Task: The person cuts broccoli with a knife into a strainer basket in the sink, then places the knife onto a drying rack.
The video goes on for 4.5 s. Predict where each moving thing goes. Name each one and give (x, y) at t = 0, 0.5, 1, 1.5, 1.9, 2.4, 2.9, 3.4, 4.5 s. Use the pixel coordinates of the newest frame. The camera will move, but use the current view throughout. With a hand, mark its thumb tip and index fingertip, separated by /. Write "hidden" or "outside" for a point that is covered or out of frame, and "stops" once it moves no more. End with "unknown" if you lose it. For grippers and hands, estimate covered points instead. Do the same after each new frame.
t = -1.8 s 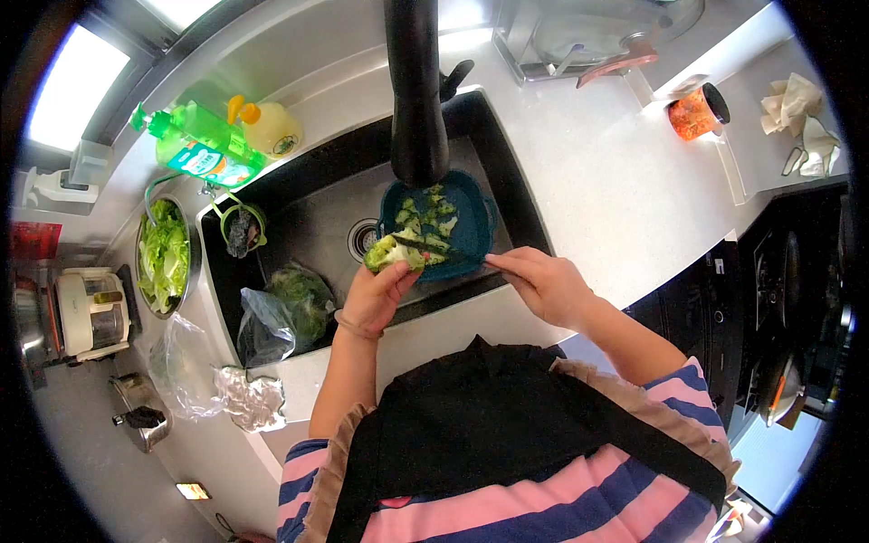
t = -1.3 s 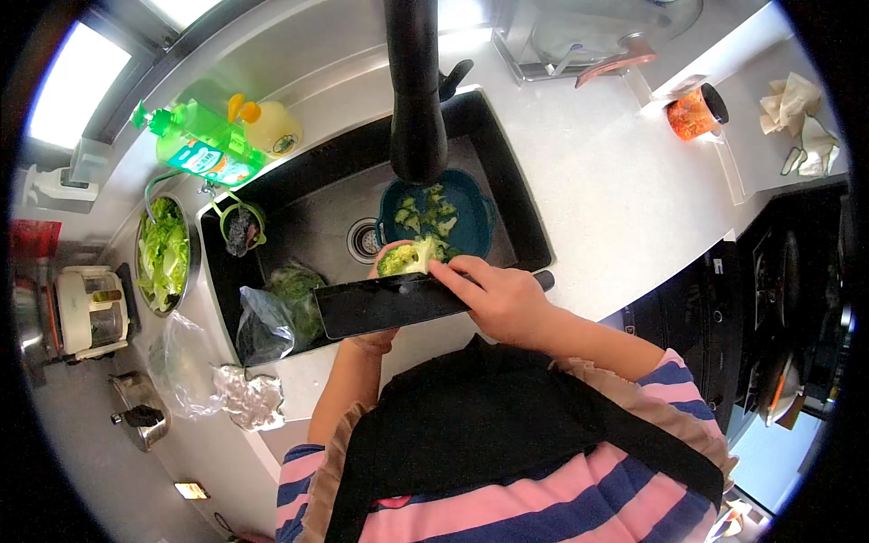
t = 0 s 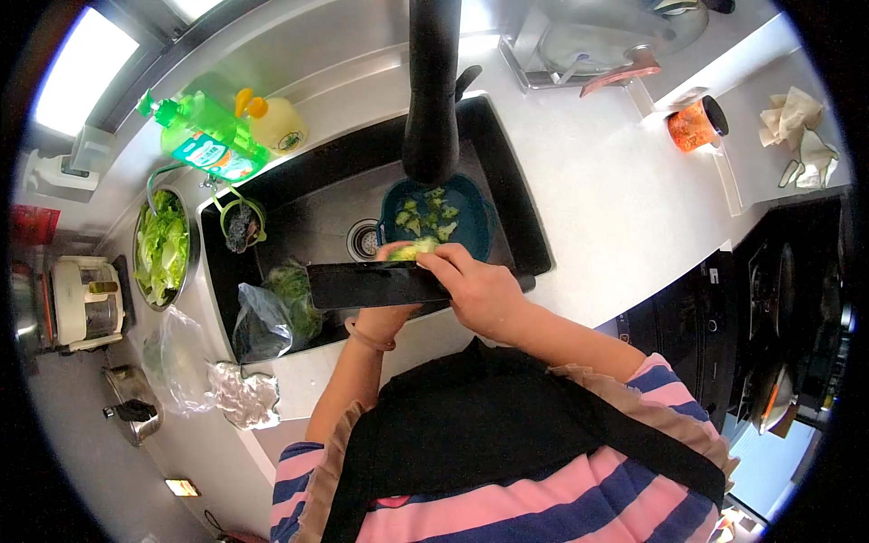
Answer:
black cleaver knife: (401, 284) (413, 221) (401, 281) (403, 299) (407, 308) (408, 296) (411, 275) (458, 242) (402, 247)
broccoli chunk: (413, 251) (403, 262) (391, 247) (407, 254) (407, 258) (407, 252) (415, 250) (435, 249) (418, 249)
left hand: (433, 283)/(429, 258) (409, 272)/(408, 249) (382, 257)/(384, 235) (405, 266)/(396, 236) (403, 269)/(389, 241) (414, 269)/(395, 242) (429, 276)/(408, 240) (457, 262)/(427, 232) (426, 256)/(424, 237)
right hand: (454, 287)/(426, 257) (462, 256)/(445, 227) (464, 287)/(426, 258) (467, 301)/(427, 266) (464, 299)/(434, 255) (463, 296)/(434, 247) (467, 297)/(430, 240) (470, 264)/(448, 225) (458, 271)/(434, 236)

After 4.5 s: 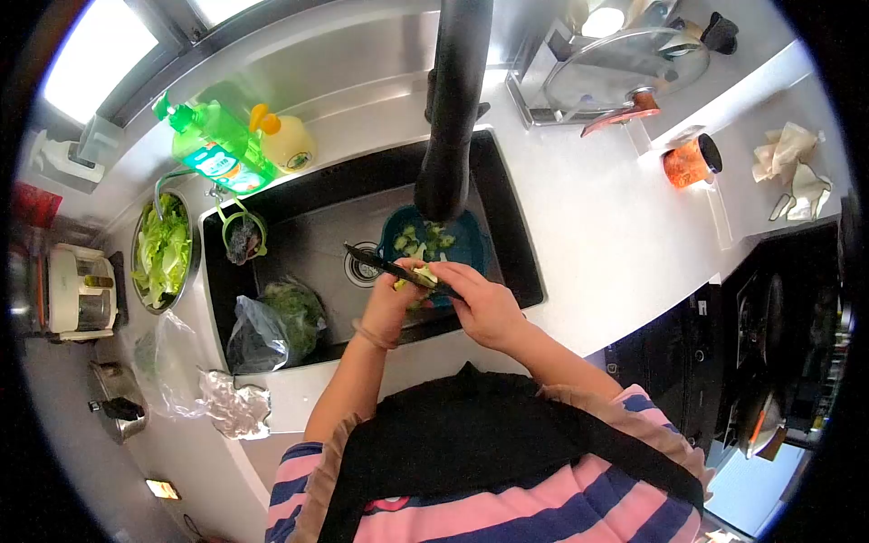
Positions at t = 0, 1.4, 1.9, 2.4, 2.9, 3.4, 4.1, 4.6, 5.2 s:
black cleaver knife: (405, 274) (407, 308) (417, 306) (467, 284) (425, 298) (420, 336) (415, 348) (414, 338) (399, 293)
broccoli chunk: (418, 277) (408, 276) (413, 280) (407, 293) (407, 276) (413, 292) (426, 300) (428, 302) (424, 284)
left hand: (426, 284)/(425, 266) (414, 298)/(401, 264) (403, 306)/(408, 290) (421, 308)/(417, 291) (423, 311)/(409, 257) (420, 313)/(407, 254) (428, 314)/(419, 267) (439, 326)/(433, 281) (440, 300)/(430, 267)
right hand: (456, 301)/(436, 266) (462, 320)/(433, 287) (470, 315)/(449, 292) (509, 300)/(493, 281) (482, 319)/(460, 290) (481, 342)/(449, 313) (479, 343)/(450, 294) (465, 338)/(438, 297) (454, 314)/(431, 286)

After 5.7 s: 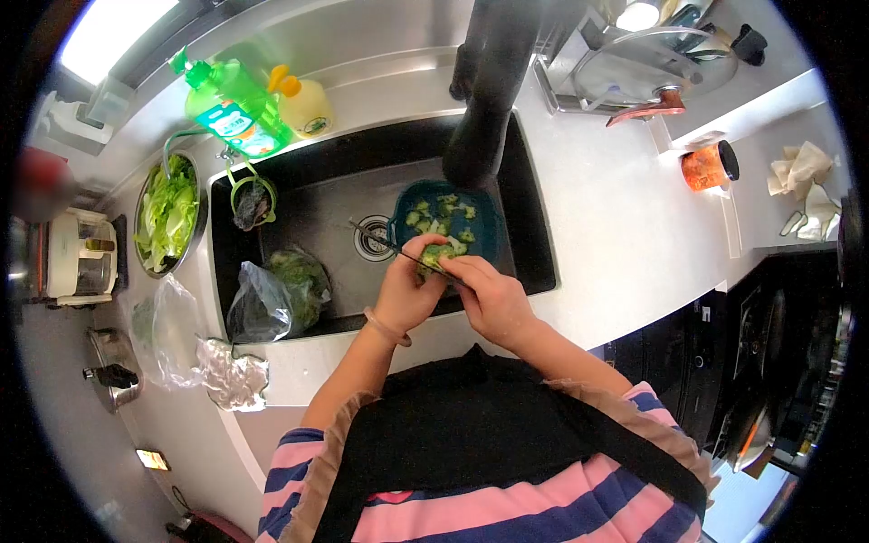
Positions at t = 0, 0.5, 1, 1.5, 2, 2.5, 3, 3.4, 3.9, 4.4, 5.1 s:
black cleaver knife: (411, 258) (447, 224) (416, 307) (410, 322) (409, 302) (414, 268) (413, 268) (429, 229) (413, 260) (411, 284) (404, 273)
broccoli chunk: (437, 255) (396, 251) (405, 259) (424, 278) (429, 272) (436, 249) (433, 251) (399, 248) (404, 246) (415, 254) (428, 254)
left hand: (445, 271)/(443, 242) (395, 258)/(397, 230) (422, 274)/(407, 227) (432, 294)/(434, 251) (439, 297)/(441, 252) (453, 272)/(445, 238) (446, 275)/(440, 243) (392, 248)/(400, 227) (419, 263)/(401, 219) (435, 277)/(417, 231) (443, 278)/(443, 241)
right hand: (461, 288)/(445, 261) (477, 250)/(463, 227) (477, 305)/(441, 277) (471, 312)/(436, 270) (467, 304)/(433, 268) (473, 279)/(444, 250) (471, 279)/(444, 252) (472, 256)/(453, 226) (462, 291)/(441, 259) (467, 302)/(438, 258) (462, 286)/(435, 258)

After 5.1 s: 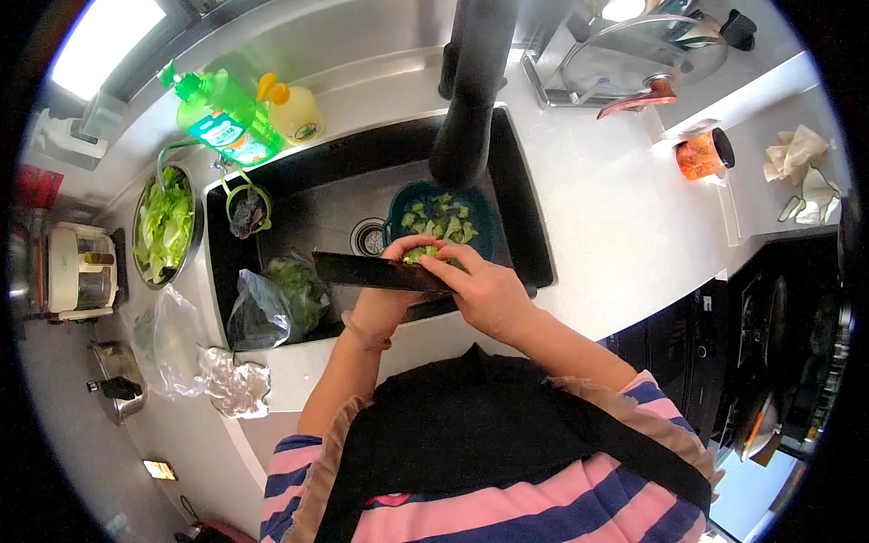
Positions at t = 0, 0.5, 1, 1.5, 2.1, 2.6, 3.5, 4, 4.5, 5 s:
black cleaver knife: (398, 274) (420, 228) (411, 249) (409, 252) (403, 256) (428, 223) (426, 228) (421, 228) (418, 233) (424, 240)
broccoli chunk: (421, 255) (393, 253) (402, 256) (404, 264) (414, 269) hidden hidden hidden hidden hidden
left hand: (437, 278)/(435, 241) (371, 239)/(389, 224) (372, 244)/(395, 220) (424, 277)/(415, 233) (437, 282)/(429, 235) (416, 255)/(418, 225) (397, 217)/(408, 218) (401, 219)/(409, 223) (403, 226)/(405, 231) (413, 234)/(418, 236)
right hand: (456, 285)/(428, 259) (460, 261)/(444, 232) (448, 290)/(437, 264) (445, 295)/(429, 260) (441, 290)/(428, 257) (463, 260)/(450, 234) (459, 129)/(447, 93) (463, 100)/(456, 62) (438, 222)/(435, 219) (409, 229)/(407, 225)

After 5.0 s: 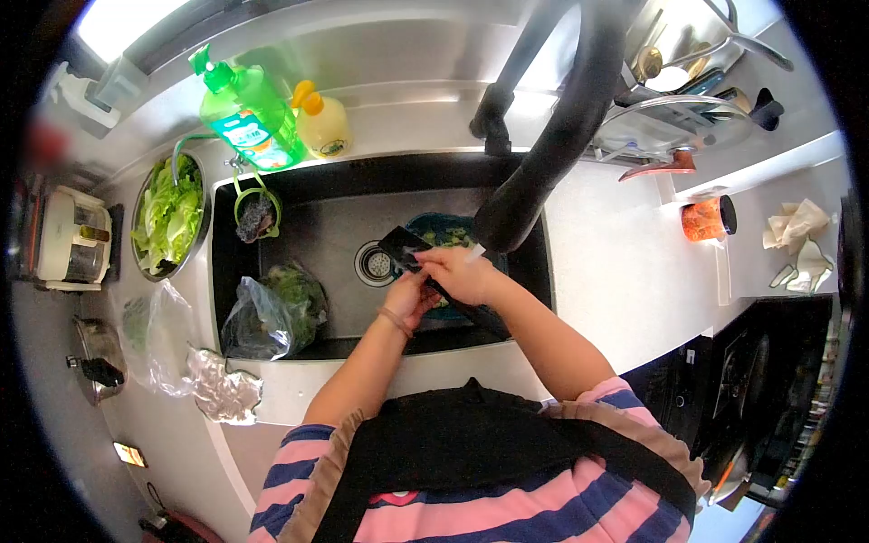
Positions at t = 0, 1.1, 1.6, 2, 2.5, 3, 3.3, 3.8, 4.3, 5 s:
black cleaver knife: (434, 274) (471, 291) (492, 283) (415, 254) (408, 233) (422, 235) (447, 245) (458, 280) (418, 250) (424, 233)
left hand: (425, 267)/(429, 269) (410, 245)/(419, 243) (463, 245)/(474, 254) (413, 251)/(416, 258) (415, 246)/(416, 252) (428, 247)/(430, 244) (461, 252)/(476, 264) (413, 234)/(404, 219) (419, 259)/(424, 262) (444, 249)/(448, 258)
right hand: (425, 265)/(423, 260) (497, 306)/(486, 294) (509, 294)/(500, 279) (439, 294)/(428, 277) (427, 256)/(420, 257) (449, 281)/(454, 257) (481, 269)/(476, 276) (483, 279)/(479, 294) (456, 248)/(452, 262) (447, 259)/(440, 248)

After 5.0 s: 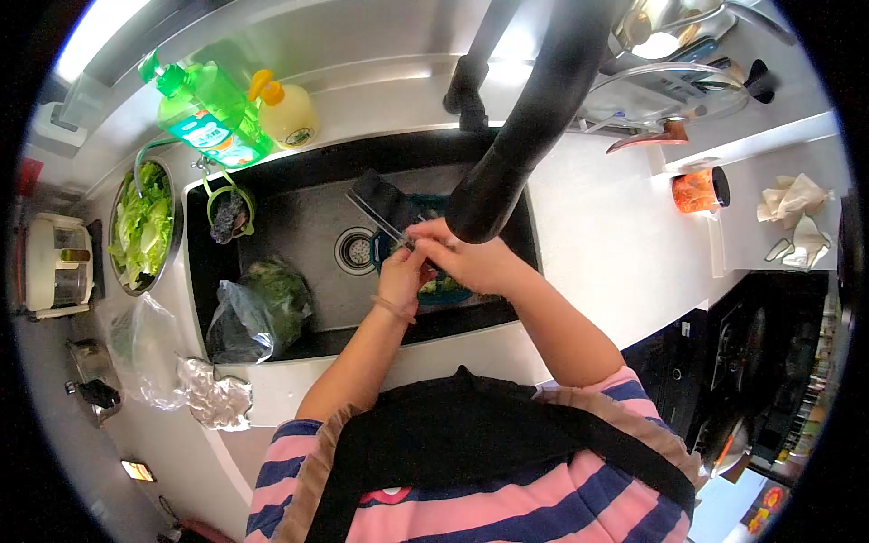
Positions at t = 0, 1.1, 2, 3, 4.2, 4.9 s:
black cleaver knife: (399, 220) (426, 264) (429, 261) (673, 303) (763, 73) (715, 50)
whitish dishcloth: (215, 395) (215, 395) (224, 390) (402, 385) (389, 372) (394, 379)
left hand: (421, 235)/(427, 244) (409, 261)/(409, 278) (239, 394)/(231, 395) (439, 400)/(450, 389) (414, 393)/(426, 372) (430, 403)/(440, 382)
right hand: (424, 246)/(417, 235) (468, 292)/(451, 278) (459, 293)/(473, 275) (719, 335)/(719, 318) (781, 85)/(778, 81) (736, 38)/(731, 35)

